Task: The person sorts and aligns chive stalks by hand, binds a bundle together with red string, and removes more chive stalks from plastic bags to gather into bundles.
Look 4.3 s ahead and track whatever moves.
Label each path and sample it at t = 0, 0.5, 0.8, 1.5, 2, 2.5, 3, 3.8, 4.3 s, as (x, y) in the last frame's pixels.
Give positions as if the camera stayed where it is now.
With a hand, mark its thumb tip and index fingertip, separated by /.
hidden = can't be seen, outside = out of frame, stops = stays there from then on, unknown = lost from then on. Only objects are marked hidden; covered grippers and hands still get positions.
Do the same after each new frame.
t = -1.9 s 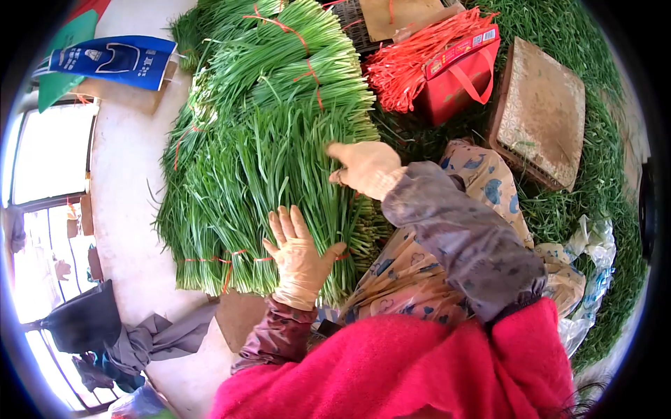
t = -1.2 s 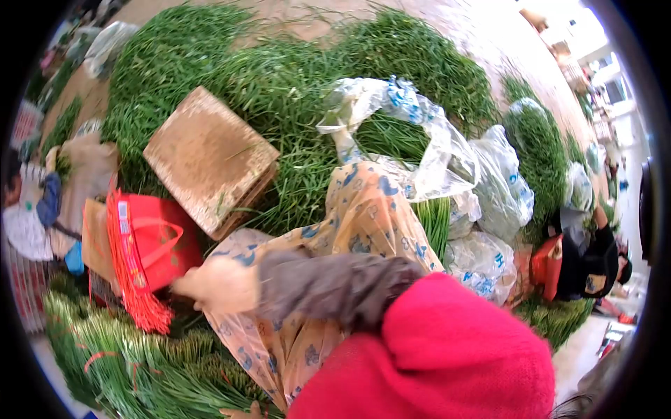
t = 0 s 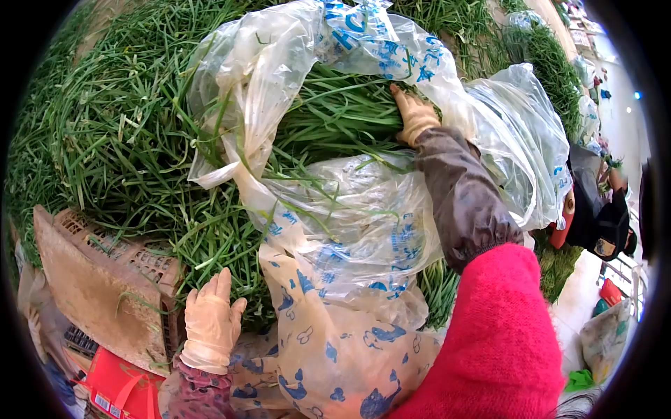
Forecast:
bunch of green chives: (341, 110) (359, 77) (348, 96) (319, 199) (356, 226) hidden hidden hidden outside
clear plastic bag with blue print: (330, 147) (330, 147) (365, 149) (370, 132) (393, 113) stops
left hand: (239, 303)/(225, 271) (339, 263)/(328, 204) (395, 192)/(407, 185) (290, 176)/(334, 160) (333, 215)/(402, 183) unknown
right hand: (398, 138)/(396, 88) (423, 98)/(403, 54) (409, 140)/(398, 103) (460, 154)/(462, 140) (516, 226)/(433, 172) unknown

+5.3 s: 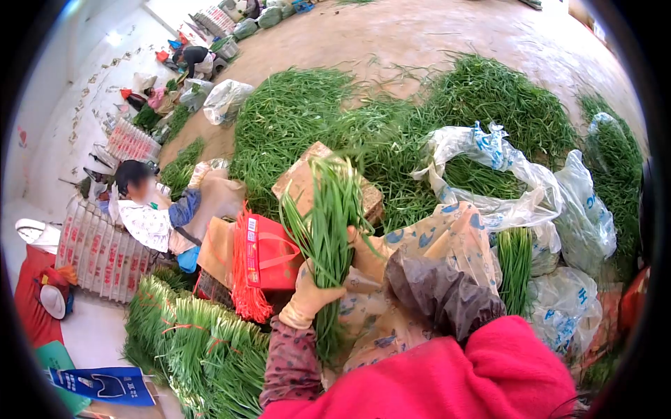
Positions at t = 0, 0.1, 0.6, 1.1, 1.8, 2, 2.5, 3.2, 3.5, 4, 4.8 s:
bunch of green chives: (328, 236) (332, 247) (346, 286) (332, 310) (344, 307) (342, 300) (319, 294) (346, 323) (340, 286) (330, 309) (323, 302)
left hand: (343, 292)/(334, 264) (346, 300)/(331, 265) (349, 341)/(355, 312) (329, 358)/(345, 342) (339, 366)/(347, 343) (339, 356)/(345, 331) (330, 343)/(333, 330) (329, 370)/(330, 354) (318, 355)/(328, 335) (285, 352)/(307, 320) (283, 345)/(304, 319)
right hand: (342, 242)/(329, 227) (357, 213)/(338, 208) (395, 188)/(388, 190) (361, 214)/(357, 194) (337, 219)/(329, 218) (357, 193)/(353, 189) (357, 260)/(358, 236) (395, 231)/(390, 215) (321, 344)/(291, 324) (372, 281)/(356, 265) (382, 221)/(384, 213)

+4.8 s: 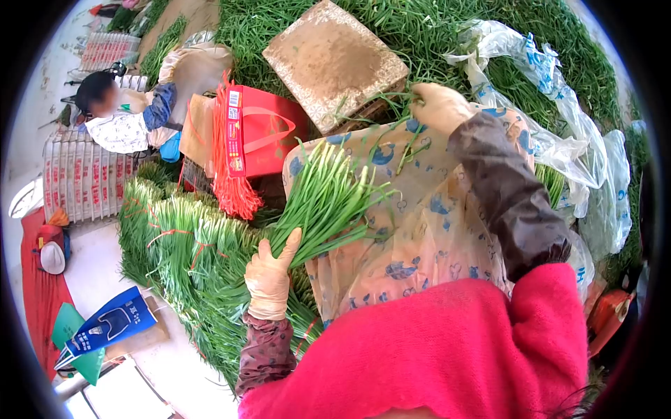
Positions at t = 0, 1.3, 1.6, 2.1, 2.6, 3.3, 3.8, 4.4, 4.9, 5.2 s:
bunch of green chives: (323, 204) (348, 213) (344, 215) (313, 201) (305, 201) (283, 206) (288, 208) (299, 215) (306, 198) (299, 180)
brown crate with worn board top: (335, 65) (335, 65) (335, 65) (335, 65) (335, 65) (335, 65) (335, 65) (335, 65) (335, 60) (330, 49)
left hand: (272, 260)/(299, 230) (289, 257)/(324, 235) (285, 259)/(318, 237) (258, 261)/(285, 227) (254, 266)/(273, 230) (281, 266)/(277, 251) (292, 270)/(288, 252) (307, 266)/(304, 247) (308, 274)/(316, 254) (309, 259)/(318, 250)
right hand: (413, 106)/(416, 95) (367, 114)/(359, 108) (387, 167)/(376, 134) (382, 163)/(395, 168) (406, 149)/(379, 116) (402, 106)/(407, 101) (383, 103)/(377, 101) (311, 169)/(313, 149) (398, 87)/(406, 68) (387, 78)/(388, 71)

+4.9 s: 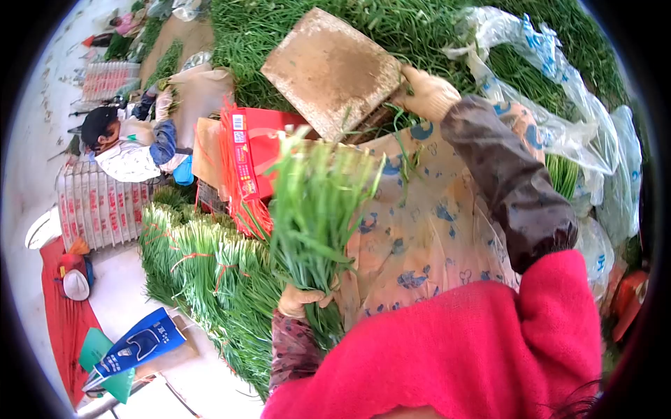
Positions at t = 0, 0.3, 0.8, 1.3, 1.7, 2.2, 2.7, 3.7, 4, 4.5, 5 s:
bunch of green chives: (318, 220) (308, 204) (320, 216) (341, 234) (348, 221) (352, 238) (346, 215) (357, 212) (352, 217) (358, 219) (359, 224)
left hand: (325, 294)/(332, 273) (325, 281)/(333, 271) (335, 293)/(349, 248) (342, 302)/(364, 258) (347, 297)/(371, 258) (352, 298)/(374, 260) (345, 291)/(369, 258) (363, 288)/(377, 247) (355, 294)/(373, 251) (358, 291)/(370, 252) (364, 290)/(373, 242)
right hand: (397, 95)/(403, 73) (384, 91)/(385, 82) (346, 201)/(299, 186) (340, 203)/(324, 197) (348, 69)/(357, 51) (341, 209)/(317, 203) (292, 111)/(290, 113) (387, 87)/(390, 88) (437, 38)/(434, 41) (376, 89)/(379, 86) (383, 167)/(388, 153)

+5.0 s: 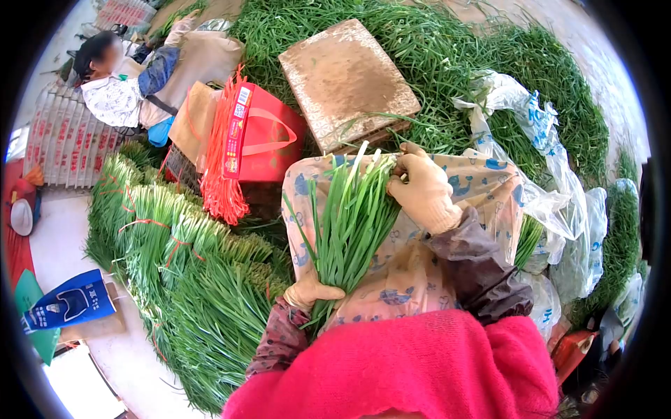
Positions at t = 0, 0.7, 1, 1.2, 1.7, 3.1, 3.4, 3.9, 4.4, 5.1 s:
bunch of green chives: (349, 230) (360, 231) (369, 239) (373, 237) (375, 235) (378, 232) (363, 216) (354, 229) (380, 197) (375, 209)
left hand: (343, 297)/(356, 251) (344, 309)/(342, 247) (345, 312)/(360, 271) (346, 313)/(362, 274) (348, 310)/(354, 266) (346, 313)/(358, 266) (340, 300)/(344, 251) (306, 260)/(268, 211) (386, 215)/(356, 156) (393, 218)/(365, 163)
right hand: (391, 182)/(397, 171) (433, 175)/(395, 163) (392, 166)/(359, 173) (375, 154)/(350, 156) (377, 146)/(362, 140) (392, 149)/(349, 151) (413, 143)/(356, 140) (421, 142)/(369, 150) (416, 151)/(382, 149) (375, 156)/(375, 133)

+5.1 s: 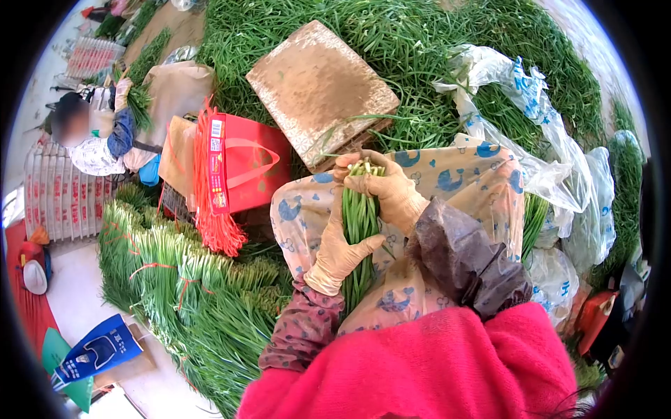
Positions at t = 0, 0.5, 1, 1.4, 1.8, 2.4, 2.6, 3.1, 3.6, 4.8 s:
bunch of green chives: (360, 230) (382, 109) outside (304, 168) (364, 248) (372, 225) (359, 196) (307, 173) (286, 179) (337, 245)
left hand: (380, 235)/(342, 182) (366, 213)/(358, 206) (347, 185)/(279, 118) (324, 40)/(107, 24) (359, 194)/(364, 146) (361, 157)/(365, 129) (344, 149)/(338, 116) (269, 133)/(249, 109) (279, 163)/(248, 117) (330, 219)/(326, 158)
right hand: (348, 178)/(347, 149) outside unknown

